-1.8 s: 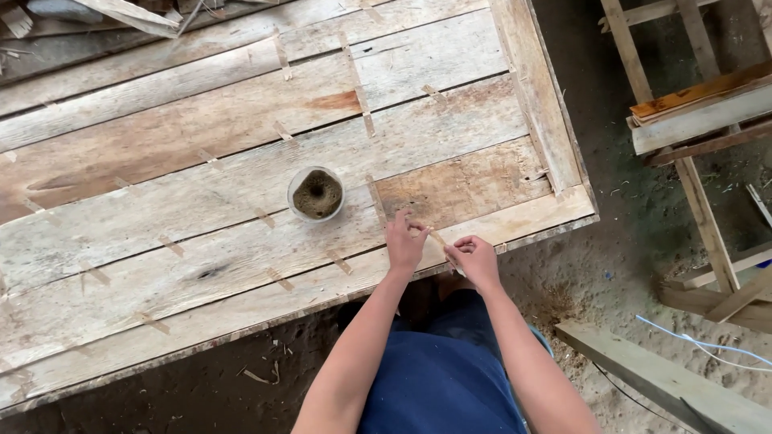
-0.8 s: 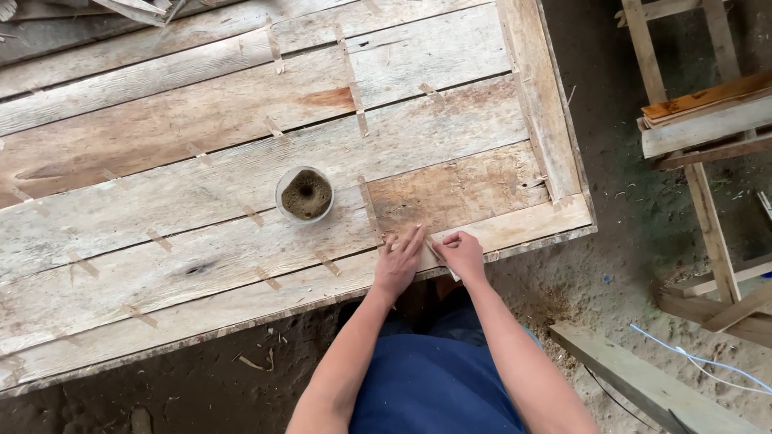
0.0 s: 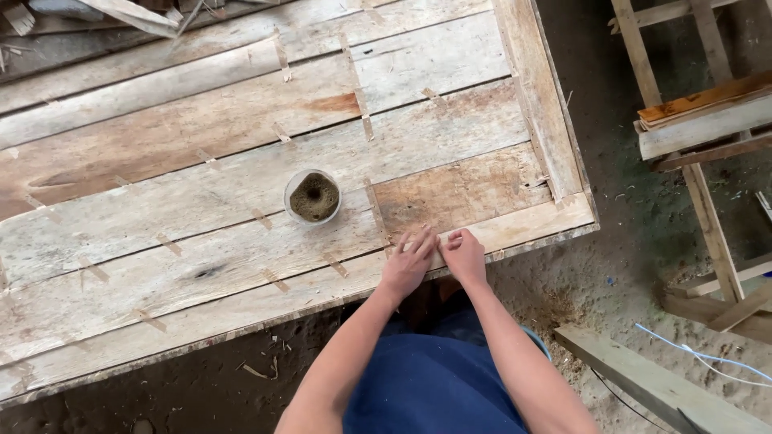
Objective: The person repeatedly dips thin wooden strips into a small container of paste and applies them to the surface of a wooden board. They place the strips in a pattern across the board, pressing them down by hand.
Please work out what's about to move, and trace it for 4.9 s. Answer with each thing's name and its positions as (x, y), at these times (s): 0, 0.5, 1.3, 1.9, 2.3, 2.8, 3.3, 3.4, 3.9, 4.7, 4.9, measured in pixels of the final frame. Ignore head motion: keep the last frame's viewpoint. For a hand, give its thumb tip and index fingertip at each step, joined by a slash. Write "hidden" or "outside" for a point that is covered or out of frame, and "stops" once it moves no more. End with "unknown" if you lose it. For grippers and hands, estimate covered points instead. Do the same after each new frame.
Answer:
thin tan perforated strip: (439, 246) (437, 253) (432, 269) (400, 265) (384, 263) (385, 268) (386, 279) (391, 284) (396, 293) (390, 283) (381, 284)
left hand: (423, 262)/(436, 246) (426, 262)/(438, 244) (438, 249)/(435, 241) (390, 230)/(375, 211) (388, 225)/(367, 194) (385, 235)/(359, 192) (400, 253)/(370, 201) (397, 256)/(363, 202) (403, 278)/(369, 214) (376, 259)/(343, 207) (367, 252)/(331, 200)
right hand: (439, 244)/(450, 244) (439, 252)/(446, 258) (463, 225)/(457, 221) (442, 204)/(430, 199) (420, 210)/(414, 199) (409, 212)/(406, 198) (415, 197)/(407, 203) (417, 196)/(412, 200) (383, 218)/(382, 218) (440, 224)/(447, 220) (448, 235)/(455, 230)

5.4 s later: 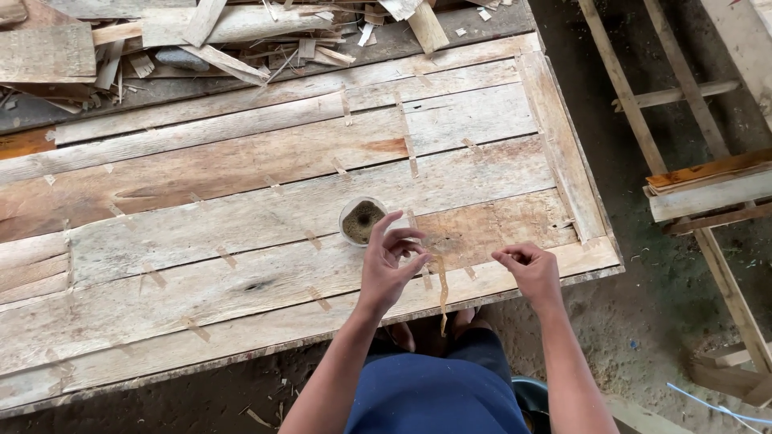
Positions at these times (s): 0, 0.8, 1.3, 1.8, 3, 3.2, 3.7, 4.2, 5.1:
thin tan perforated strip: (443, 287) (439, 290) (434, 288) (425, 288) (409, 277) (412, 280) (399, 266) stops
left hand: (431, 259)/(400, 212) (424, 258)/(402, 219) (422, 256)/(402, 218) (451, 255)/(442, 233) (415, 230)/(414, 230) (424, 236)/(422, 233) (395, 224)/(397, 209) (380, 214)/(387, 205) (374, 213)/(381, 207)
right hand: (493, 255)/(499, 253) (485, 247)/(489, 247) (475, 247)/(484, 242) (461, 250)/(460, 224) (456, 240)/(452, 234) (432, 241)/(428, 226) (465, 249)/(462, 230) (464, 244)/(463, 239) (436, 269)/(436, 281)

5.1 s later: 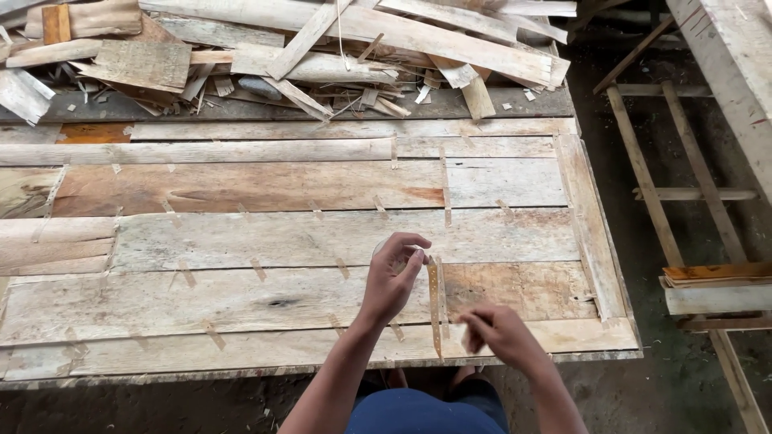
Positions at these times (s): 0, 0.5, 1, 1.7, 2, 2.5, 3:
thin tan perforated strip: (434, 305) (423, 292) (426, 277) (419, 273) (409, 269) (413, 276) (652, 288)
left hand: (422, 253)/(430, 248) (415, 250)/(425, 244) (402, 242)/(412, 233) (370, 226)/(382, 223) (353, 226)/(364, 222) (360, 237)/(365, 235) (379, 258)/(381, 254)
right hand: (463, 317)/(462, 329) (447, 286)/(448, 277) (425, 273)/(426, 261) (424, 275)/(434, 261) (408, 269)/(418, 257) (405, 269)/(414, 260) (665, 277)/(667, 268)

